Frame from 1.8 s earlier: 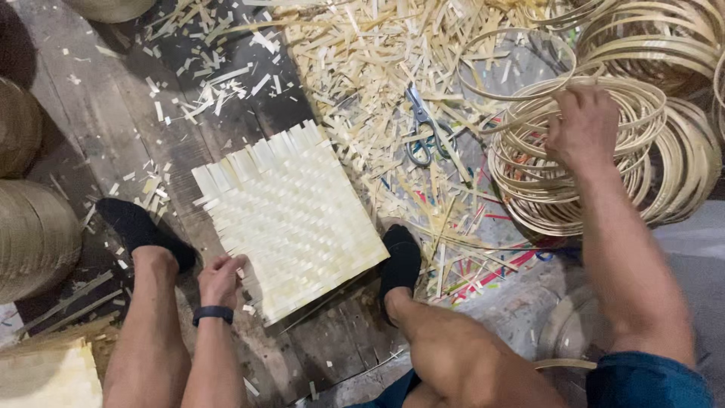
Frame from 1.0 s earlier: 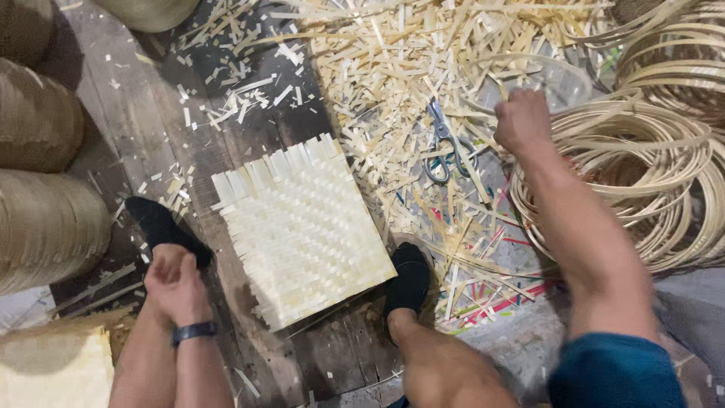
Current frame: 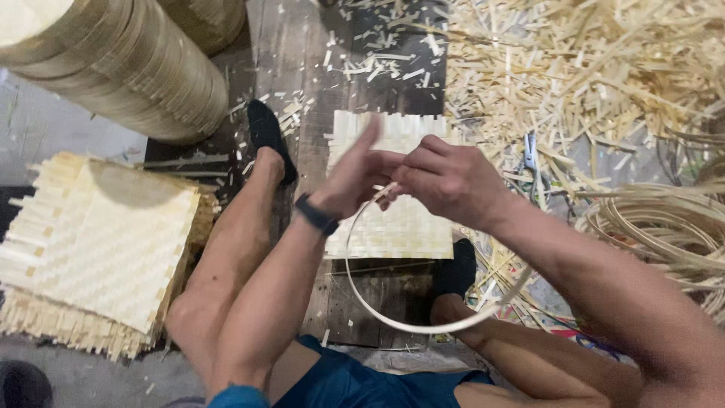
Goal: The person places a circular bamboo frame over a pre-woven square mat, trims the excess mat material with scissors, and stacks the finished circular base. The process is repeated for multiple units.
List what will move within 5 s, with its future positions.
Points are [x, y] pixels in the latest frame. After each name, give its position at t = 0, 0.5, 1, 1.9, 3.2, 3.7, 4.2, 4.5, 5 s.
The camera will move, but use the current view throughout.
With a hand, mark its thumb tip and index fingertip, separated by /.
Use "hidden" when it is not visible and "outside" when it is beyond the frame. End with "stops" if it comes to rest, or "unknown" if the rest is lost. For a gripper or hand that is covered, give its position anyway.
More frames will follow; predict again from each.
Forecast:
woven bamboo mat: [394, 221] [394, 221] [394, 221] [394, 221] [394, 221] [394, 221] [394, 221] [394, 221] [398, 169]
bamboo hoop: [439, 255] [443, 247] [390, 158] [406, 139] [387, 191] [386, 195] [388, 195] [387, 193] [398, 185]
left hand: [367, 119]/[415, 176] [376, 120]/[386, 174] [330, 113]/[346, 134] [312, 144]/[324, 160] [332, 193]/[325, 188] [332, 196]/[326, 192] [334, 195]/[328, 190] [332, 195]/[326, 192] [381, 145]/[379, 140]
right hand: [403, 185]/[406, 176] [396, 171]/[390, 166] [373, 227]/[381, 202] [501, 144]/[471, 158] [438, 190]/[443, 183] [436, 193]/[442, 188] [439, 193]/[443, 189] [437, 189]/[441, 186] [360, 247]/[363, 208]

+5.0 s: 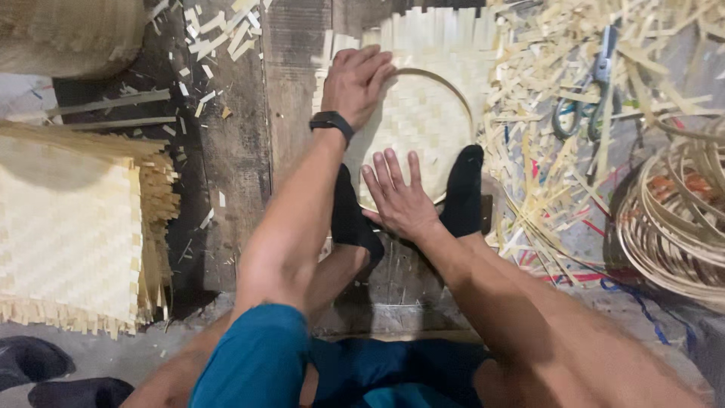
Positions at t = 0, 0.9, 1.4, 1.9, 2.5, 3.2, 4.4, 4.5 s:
woven bamboo mat: [417, 122] [418, 111] [410, 135] [409, 132] [398, 168] [391, 154] [446, 160] [455, 156]
bamboo hoop: [415, 142] [406, 134] [395, 145] [402, 139] [401, 157] [383, 140] [414, 154] [418, 148]
left hand: [389, 68]/[387, 56] [392, 57]/[390, 64] [387, 68]/[378, 83] [336, 92]/[323, 86] [336, 118]/[339, 117] [312, 134]/[314, 137] [324, 141]/[310, 127] [318, 135]/[300, 121]
right hand: [364, 214]/[365, 168] [418, 61]/[416, 58] [443, 77]/[437, 100] [352, 75]/[372, 76] [361, 85]/[376, 74] [470, 187]/[482, 164] [384, 195]/[394, 115] [390, 199]/[405, 119]

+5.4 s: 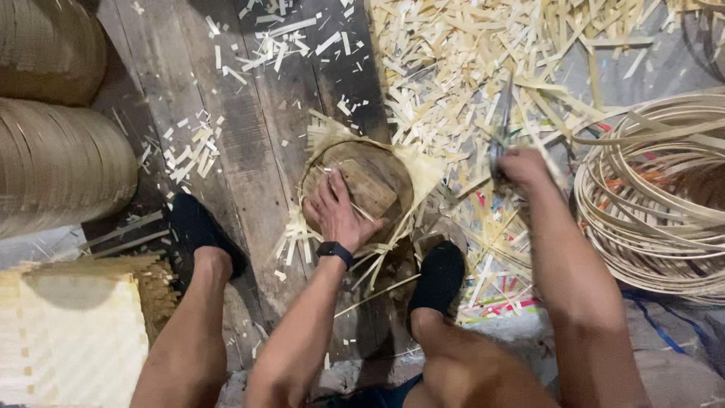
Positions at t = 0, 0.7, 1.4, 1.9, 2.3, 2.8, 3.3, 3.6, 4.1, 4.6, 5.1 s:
woven bamboo mat: [362, 193] [352, 200] [354, 203] [352, 213] [351, 210] [355, 220] [350, 225] [348, 223] stops
bamboo hoop: [357, 195] [350, 202] [354, 204] [352, 214] [351, 212] [356, 221] [351, 226] [348, 225] [345, 222] stops
metal scissors: [502, 142] [435, 201] [412, 177] [419, 180] [412, 171] [424, 189] [414, 187] [394, 177] [405, 179] [403, 178] [399, 175]
round wooden mold: [359, 190] [351, 199] [354, 202] [355, 214] [351, 210] [356, 219] [352, 225] [349, 223] [347, 220] stops
left hand: [383, 224]/[333, 170] [387, 218]/[327, 174] [383, 233]/[339, 175] [367, 252]/[356, 182] [387, 229]/[348, 181] [383, 249]/[366, 189] [367, 260]/[374, 203] [361, 261]/[376, 207] [386, 239]/[341, 188] [372, 256]/[356, 194] [373, 212]/[310, 194]
right hand: [487, 167]/[503, 160] [441, 217]/[460, 217] [437, 191]/[446, 165] [439, 181]/[451, 180] [429, 179]/[447, 159] [437, 196]/[453, 182] [445, 196]/[455, 179] [431, 190]/[438, 173] [434, 191]/[441, 171] [440, 177]/[443, 168] [436, 171]/[441, 165]

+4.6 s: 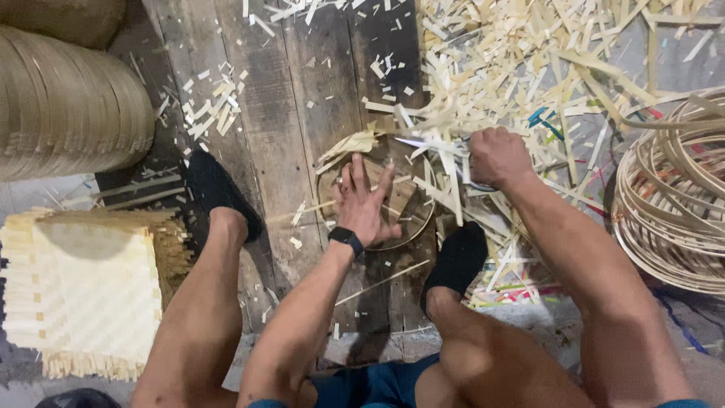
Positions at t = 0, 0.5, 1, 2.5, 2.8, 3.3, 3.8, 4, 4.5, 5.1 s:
woven bamboo mat: [376, 190] [376, 192] [375, 193] [380, 196] [375, 196] [402, 194] [386, 198] [393, 202] stops
bamboo hoop: [376, 193] [376, 193] [375, 193] [380, 196] [375, 196] [402, 194] [386, 198] [393, 202] stops
metal scissors: [447, 151] [444, 148] [440, 148] [466, 154] [543, 183] [574, 65] [540, 119] stops
round wooden mold: [376, 193] [376, 189] [375, 192] [380, 196] [376, 198] [399, 197] [385, 201] [393, 205] stops
left hand: [399, 231]/[391, 165] [404, 185]/[341, 161] [409, 216]/[367, 159] [397, 236]/[386, 164] [395, 202]/[385, 167] [495, 37]/outside [377, 154]/[369, 136] [394, 157]/[386, 142] [402, 151]/[399, 134] [347, 175]/[340, 172]
right hand: [479, 155]/[483, 146] [476, 148]/[482, 142] [458, 156]/[477, 146] [477, 150]/[480, 135] [545, 209]/[550, 204] [568, 80]/[580, 88] [468, 202]/[476, 203] [497, 133]/[509, 121] [445, 189]/[451, 185] [449, 197]/[452, 198]

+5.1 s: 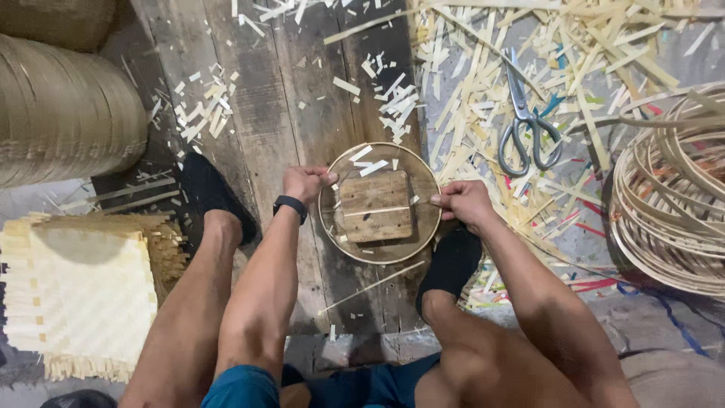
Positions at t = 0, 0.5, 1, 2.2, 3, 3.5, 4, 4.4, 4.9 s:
woven bamboo mat: [379, 203] [383, 172] [379, 164] [319, 153] [304, 149] [231, 21] outside outside outside
bamboo hoop: [379, 203] [383, 172] [379, 164] [319, 153] [304, 149] [231, 21] outside outside outside
round wooden mold: [378, 204] [381, 173] [377, 166] [432, 179] [445, 205] [404, 193] [382, 176] [390, 170] [368, 153]
left hand: [334, 177]/[327, 174] [338, 204]/[345, 208] [364, 216]/[369, 213] [249, 142]/[269, 167] [361, 185]/[349, 166] [226, 129]/[235, 106] outside outside [175, 279]/[125, 272]
right hand: [435, 197]/[438, 197] [426, 192]/[423, 196] [427, 194]/[424, 196] [474, 179]/[442, 164] [499, 207]/[461, 202] [447, 189]/[426, 177] [442, 183]/[429, 187] [443, 187]/[434, 193] [408, 208]/[396, 206]

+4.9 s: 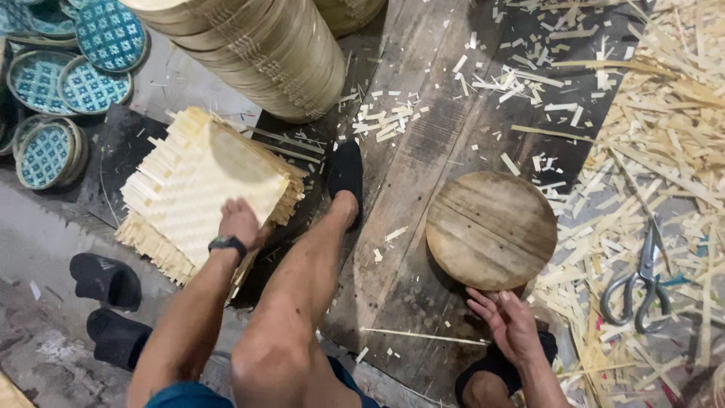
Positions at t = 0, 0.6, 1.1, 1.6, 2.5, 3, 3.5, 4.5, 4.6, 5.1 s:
woven bamboo mat: [204, 190] [184, 181] [488, 222] [475, 214] [502, 236] stops
bamboo hoop: hidden hidden hidden hidden outside [594, 239] [558, 260] [550, 226] [536, 231] [534, 227]
left hand: [268, 227]/[237, 196] [205, 179]/[209, 176] [451, 297]/[482, 281] [414, 210]/[404, 207] [417, 166]/[400, 149] [490, 159]/[507, 173] [486, 165]/[486, 193] [495, 186]/[484, 173] [466, 154]/[473, 170] [448, 164]/[454, 184]
right hand: [505, 294]/[488, 286] [523, 310]/[502, 303] [572, 289]/[541, 276] [529, 263]/[532, 261] outside outside [706, 243]/[671, 245] [691, 232]/[644, 235] [684, 238]/[647, 245] [667, 227]/[628, 235]

